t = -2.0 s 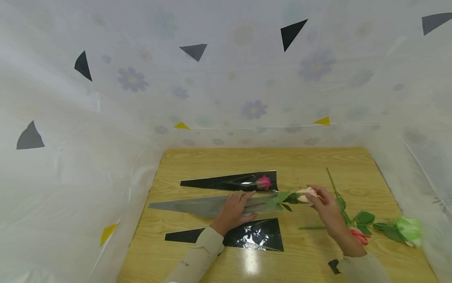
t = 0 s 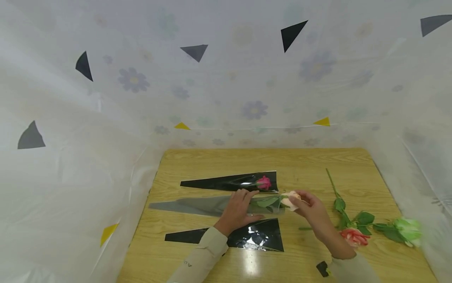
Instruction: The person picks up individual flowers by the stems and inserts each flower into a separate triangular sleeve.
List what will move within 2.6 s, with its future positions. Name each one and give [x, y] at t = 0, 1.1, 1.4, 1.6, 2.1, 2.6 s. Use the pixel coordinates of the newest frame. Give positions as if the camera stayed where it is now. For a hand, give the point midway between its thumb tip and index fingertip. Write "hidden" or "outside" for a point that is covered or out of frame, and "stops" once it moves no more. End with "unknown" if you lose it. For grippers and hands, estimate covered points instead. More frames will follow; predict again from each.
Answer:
pale peach rose: [275, 202] [266, 206] [263, 209] [262, 210] [261, 208] [255, 195]
gray translucent triangular sleeve: [220, 206] [224, 205] [227, 205] [230, 204] [231, 201] [229, 189]
left hand: [263, 205] [262, 203] [262, 203] [264, 205] [267, 204] [260, 193]
right hand: [294, 196] [284, 204] [280, 210] [278, 210] [278, 210] [286, 205]

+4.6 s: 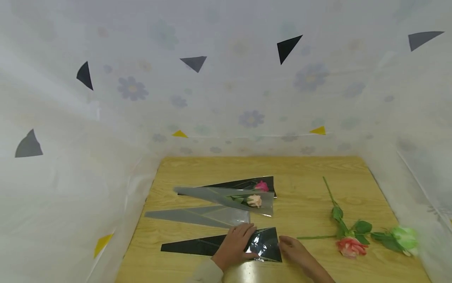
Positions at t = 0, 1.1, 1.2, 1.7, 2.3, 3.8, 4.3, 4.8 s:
black triangular sleeve: [233, 245] [232, 245] [232, 245] [236, 241] [244, 242] [243, 238] [239, 234] [237, 228]
left hand: [260, 242] [259, 244] [258, 243] [256, 238] [261, 240] [263, 235] [256, 228] [249, 222]
right hand: [282, 241] [277, 243] [277, 243] [283, 241] [288, 237] [275, 234] [283, 225] [314, 215]

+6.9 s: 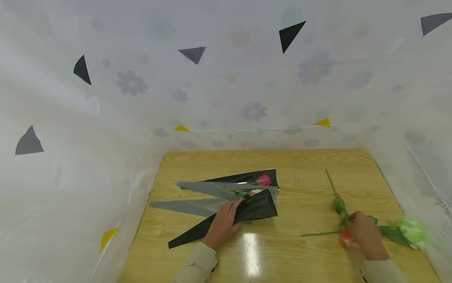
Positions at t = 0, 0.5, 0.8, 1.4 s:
black triangular sleeve: [230, 217] [223, 213] [219, 213] [226, 212]
coral pink rose: [345, 215] [336, 203] [331, 208] [326, 213]
left hand: [243, 211] [237, 207] [233, 206] [238, 208]
right hand: [352, 221] [343, 211] [341, 213] [340, 220]

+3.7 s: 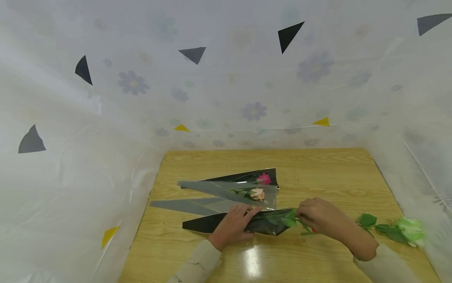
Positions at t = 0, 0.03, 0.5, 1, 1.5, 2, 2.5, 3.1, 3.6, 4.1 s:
black triangular sleeve: [244, 222] [244, 222] [242, 221] [238, 217] [235, 213] [237, 216] [240, 216] [243, 216] [245, 217] [233, 200]
coral pink rose: [290, 217] [289, 217] [287, 217] [286, 215] [281, 209] [280, 210] [272, 209] [264, 215] [259, 220] [249, 200]
left hand: [260, 223] [260, 223] [258, 219] [252, 212] [247, 209] [252, 213] [254, 213] [259, 214] [262, 216] [250, 199]
right hand: [299, 220] [298, 220] [295, 215] [306, 200] [311, 209] [307, 206] [297, 208] [285, 216] [281, 221] [289, 215]

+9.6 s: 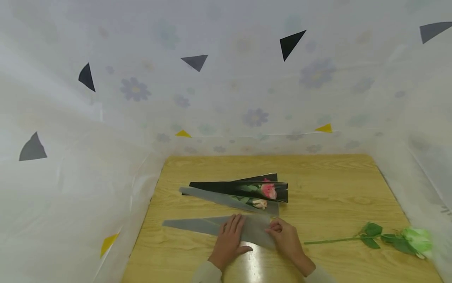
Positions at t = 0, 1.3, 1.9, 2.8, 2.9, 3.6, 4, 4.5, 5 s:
gray translucent triangular sleeve: [224, 227] [231, 231] [234, 229] [234, 227] [233, 226] [231, 223] [230, 222] [228, 220] [225, 219]
light green rose: [390, 238] [390, 238] [390, 238] [390, 238] [390, 238] [388, 235] [384, 238] [383, 237] [379, 228]
left hand: [251, 234] [253, 227] [255, 227] [252, 224] [251, 223] [248, 220] [246, 218] [244, 216] [241, 216]
right hand: [269, 230] [277, 226] [272, 225] [288, 214] [292, 213] [387, 233] [381, 244] [379, 240] [373, 234]

